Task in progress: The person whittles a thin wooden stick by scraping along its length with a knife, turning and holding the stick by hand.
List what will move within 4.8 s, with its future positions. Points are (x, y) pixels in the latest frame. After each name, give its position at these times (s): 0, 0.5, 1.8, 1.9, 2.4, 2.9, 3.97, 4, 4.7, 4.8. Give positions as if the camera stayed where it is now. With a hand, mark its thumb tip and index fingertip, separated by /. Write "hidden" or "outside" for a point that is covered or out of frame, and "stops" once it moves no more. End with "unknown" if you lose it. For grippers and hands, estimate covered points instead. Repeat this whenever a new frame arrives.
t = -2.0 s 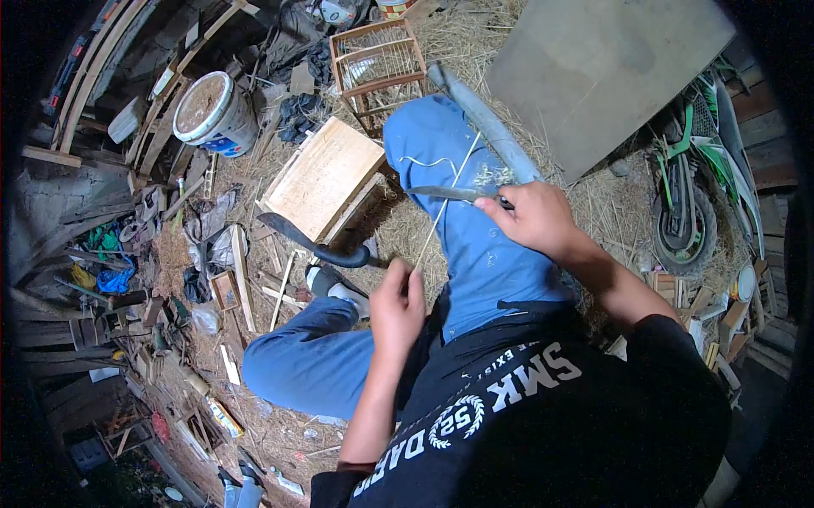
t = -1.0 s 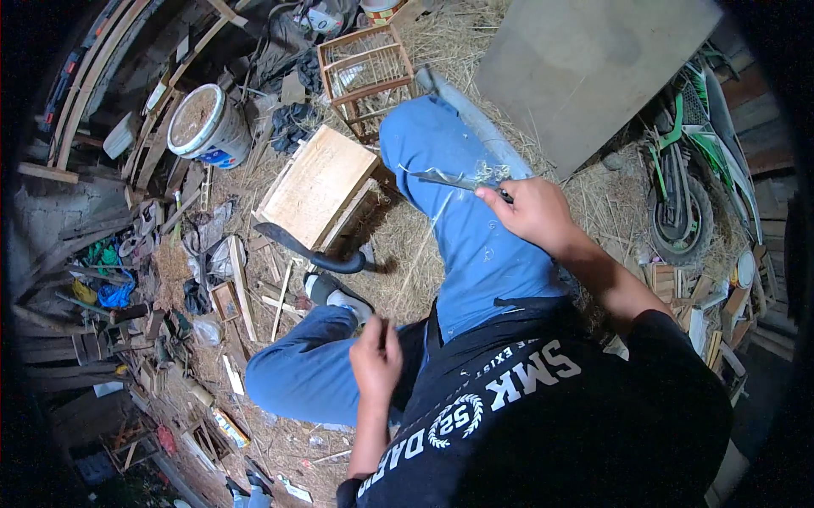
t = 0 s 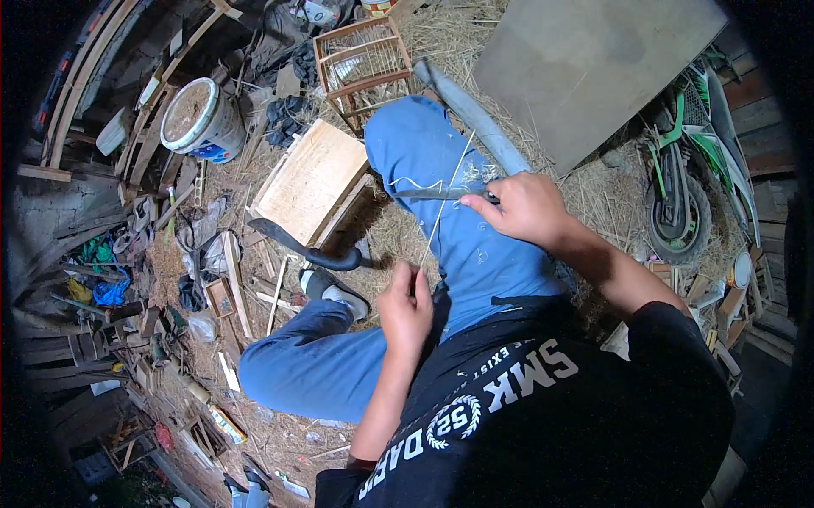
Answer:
thin wooden stick: (445, 199) (422, 249) (445, 187) (446, 179) (431, 238) (426, 232) (449, 179) (450, 177) (452, 191) (453, 178)
left hand: (422, 271)/(415, 279) (399, 315)/(394, 321) (423, 256)/(426, 265) (427, 249)/(430, 258) (407, 307)/(412, 314) (400, 305)/(407, 313) (433, 259)/(437, 269) (434, 255)/(439, 264) (431, 264)/(435, 275) (432, 250)/(438, 262)

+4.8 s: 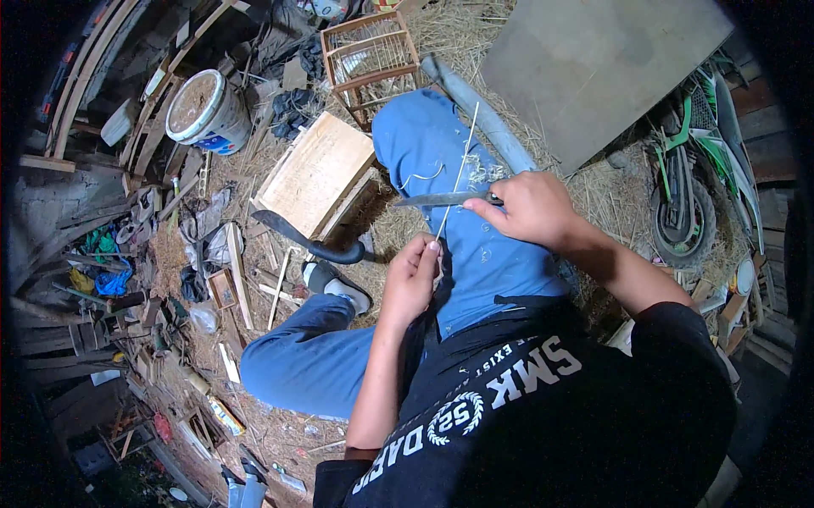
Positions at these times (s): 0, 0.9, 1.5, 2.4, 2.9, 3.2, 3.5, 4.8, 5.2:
thin wooden stick: (459, 173) (433, 216) (426, 203) (420, 191) (430, 188) (439, 188) (442, 181) (450, 175) (447, 220)
knife with black handle: (457, 198) (449, 147) (441, 103) (440, 104) (440, 171) (449, 203) (449, 206) (458, 200) (472, 184)
left hand: (436, 244)/(442, 256) (414, 292)/(422, 306) (413, 292)/(423, 308) (410, 252)/(424, 251) (425, 240)/(428, 248) (433, 230)/(439, 239) (434, 228)/(442, 238) (440, 221)/(445, 230) (429, 270)/(432, 276)
right hand: (470, 208)/(509, 209) (470, 164)/(485, 197) (426, 152)/(430, 150) (423, 162)/(421, 161) (462, 180)/(479, 189) (467, 209)/(502, 208) (465, 212)/(501, 209) (474, 208)/(507, 207) (485, 195)/(517, 201)

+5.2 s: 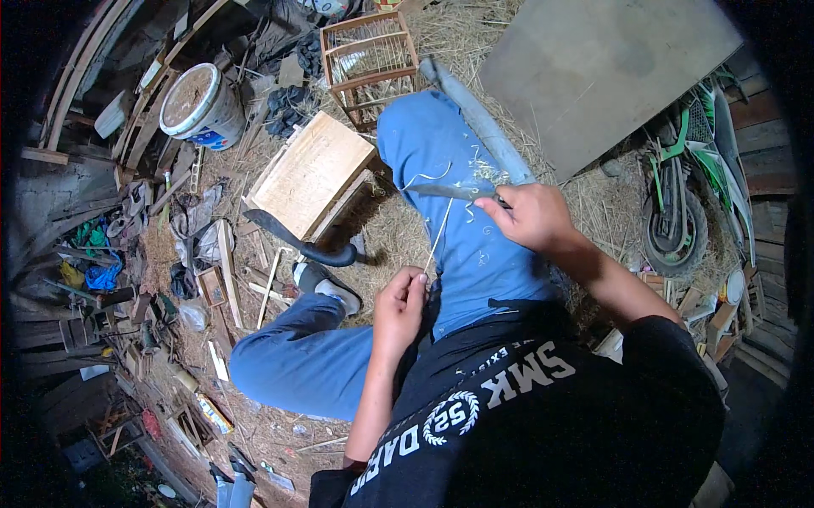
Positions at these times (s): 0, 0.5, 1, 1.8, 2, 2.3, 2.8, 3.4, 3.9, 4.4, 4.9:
thin wooden stick: (441, 227) (448, 182) (431, 236) (355, 229) (353, 228) (358, 225) (330, 222) (332, 225) (366, 206) (458, 201) (467, 166)
knife with black handle: (468, 193) (454, 208) (468, 188) (436, 179) (438, 174) (454, 174) (472, 169) (471, 169) (491, 171) (522, 117) (473, 189)
left hand: (422, 277)/(425, 283) (434, 231)/(437, 239) (413, 284)/(416, 291) (290, 227)/(295, 215) (288, 228)/(293, 216) (294, 230)/(297, 210) (271, 231)/(254, 211) (262, 236)/(250, 214) (319, 231)/(282, 197) (412, 243)/(407, 240) (435, 233)/(438, 238)
right hand: (481, 205)/(512, 211) (469, 217)/(502, 217) (481, 200)/(512, 208) (433, 231)/(437, 236) (437, 243)/(443, 241) (449, 237)/(455, 233) (466, 227)/(476, 224) (468, 226)/(478, 224) (481, 209)/(489, 204) (512, 145)/(522, 132) (487, 202)/(510, 205)

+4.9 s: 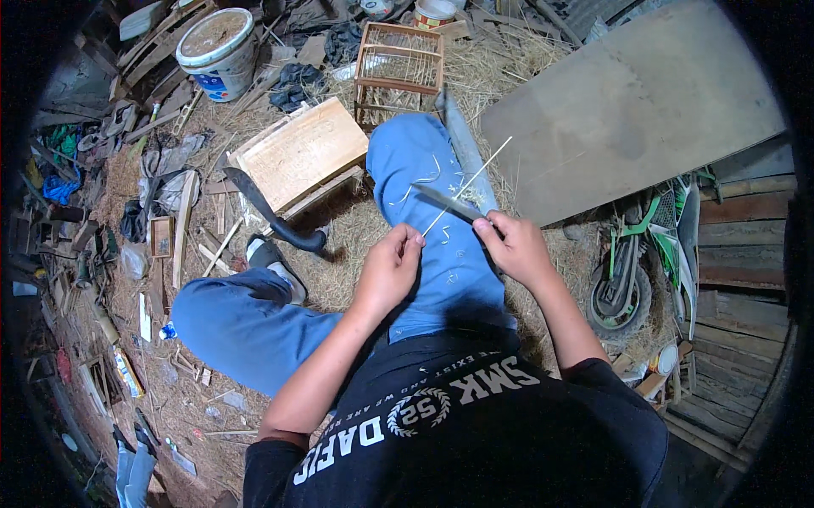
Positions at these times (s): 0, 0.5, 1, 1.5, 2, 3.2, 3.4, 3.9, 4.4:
thin wooden stick: (464, 188) (464, 184) (461, 186) (452, 197) (435, 217) (425, 240) (413, 240) (449, 190) (419, 241)
knife with black handle: (463, 210) (447, 223) (446, 222) (442, 227) (440, 233) (460, 213) (466, 212) (444, 224) (464, 212)
left hand: (418, 239)/(418, 245) (425, 237)/(420, 243) (425, 239)/(420, 252) (413, 250)/(410, 263) (397, 271)/(394, 283) (400, 276)/(397, 287) (387, 278)/(389, 292) (425, 228)/(428, 245) (392, 278)/(392, 289)
right hand: (474, 224)/(490, 233) (456, 234)/(482, 239) (453, 233)/(481, 242) (449, 238)/(481, 245) (448, 245)/(480, 250) (467, 226)/(492, 239) (474, 225)/(494, 242) (452, 235)/(481, 245) (471, 224)/(492, 240)

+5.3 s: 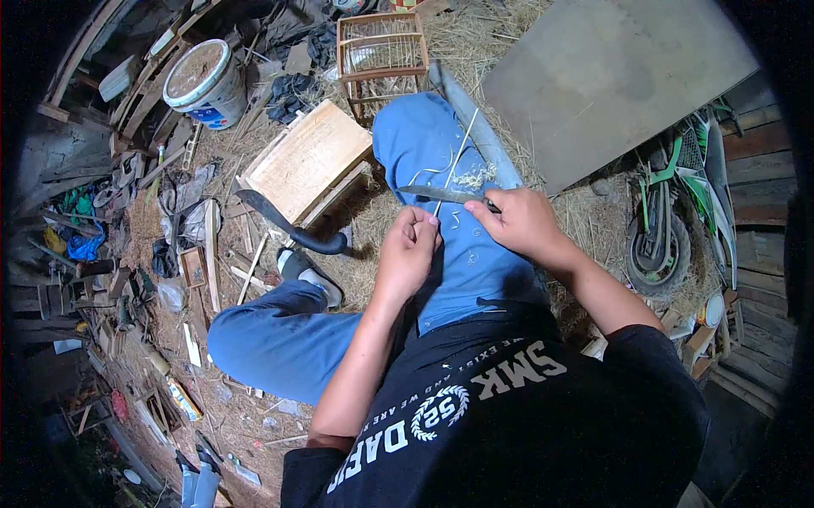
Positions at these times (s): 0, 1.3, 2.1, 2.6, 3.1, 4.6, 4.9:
thin wooden stick: (455, 164) (458, 158) (437, 222) (453, 163) (416, 243) (442, 168) (419, 238)
knife with black handle: (457, 197) (458, 201) (459, 193) (448, 205) (452, 192) (442, 211) (453, 195)
left hand: (435, 219)/(437, 225) (441, 212)/(446, 221) (409, 271)/(412, 281) (430, 216)/(433, 225) (388, 291)/(388, 302) (423, 224)/(420, 236) (394, 286)/(391, 296)

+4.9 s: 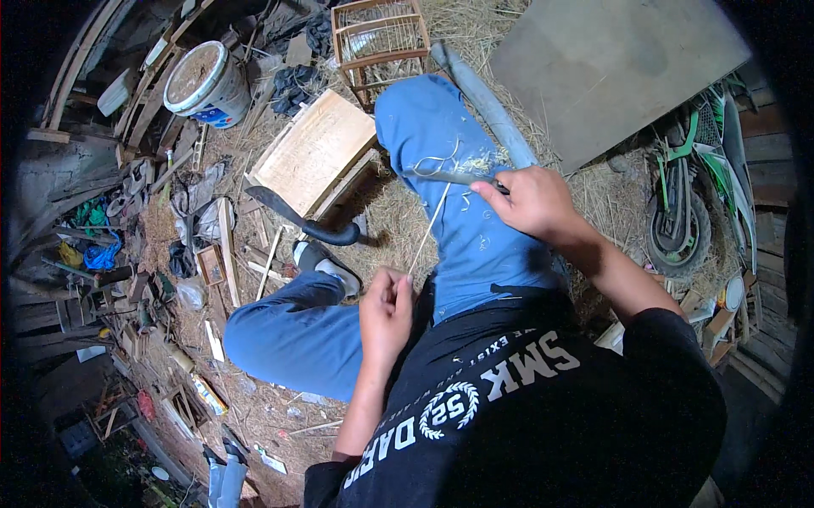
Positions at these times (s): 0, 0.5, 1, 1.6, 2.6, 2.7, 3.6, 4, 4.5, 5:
thin wooden stick: (430, 226) (457, 152) (445, 195) (459, 154) (458, 158) (453, 177) (466, 167) (438, 223) (464, 161) (444, 196)
knife with black handle: (463, 179) (455, 192) (459, 201) (460, 192) (457, 192) (461, 186) (463, 184) (477, 174) (463, 186) (470, 182)
left hand: (406, 276)/(404, 286) (437, 210)/(444, 220) (420, 257)/(423, 261) (440, 213)/(443, 223) (435, 218)/(438, 224) (427, 236)/(429, 240) (442, 222)/(445, 233) (412, 276)/(414, 285) (441, 219)/(442, 230) (419, 255)/(421, 265)
right hand: (477, 188)/(512, 198) (469, 202)/(505, 205) (473, 211)/(508, 208) (472, 204)/(507, 204) (470, 201)/(505, 203) (474, 198)/(509, 202) (475, 195)/(513, 198) (487, 186)/(521, 197) (478, 196)/(514, 201) (483, 192)/(518, 203)

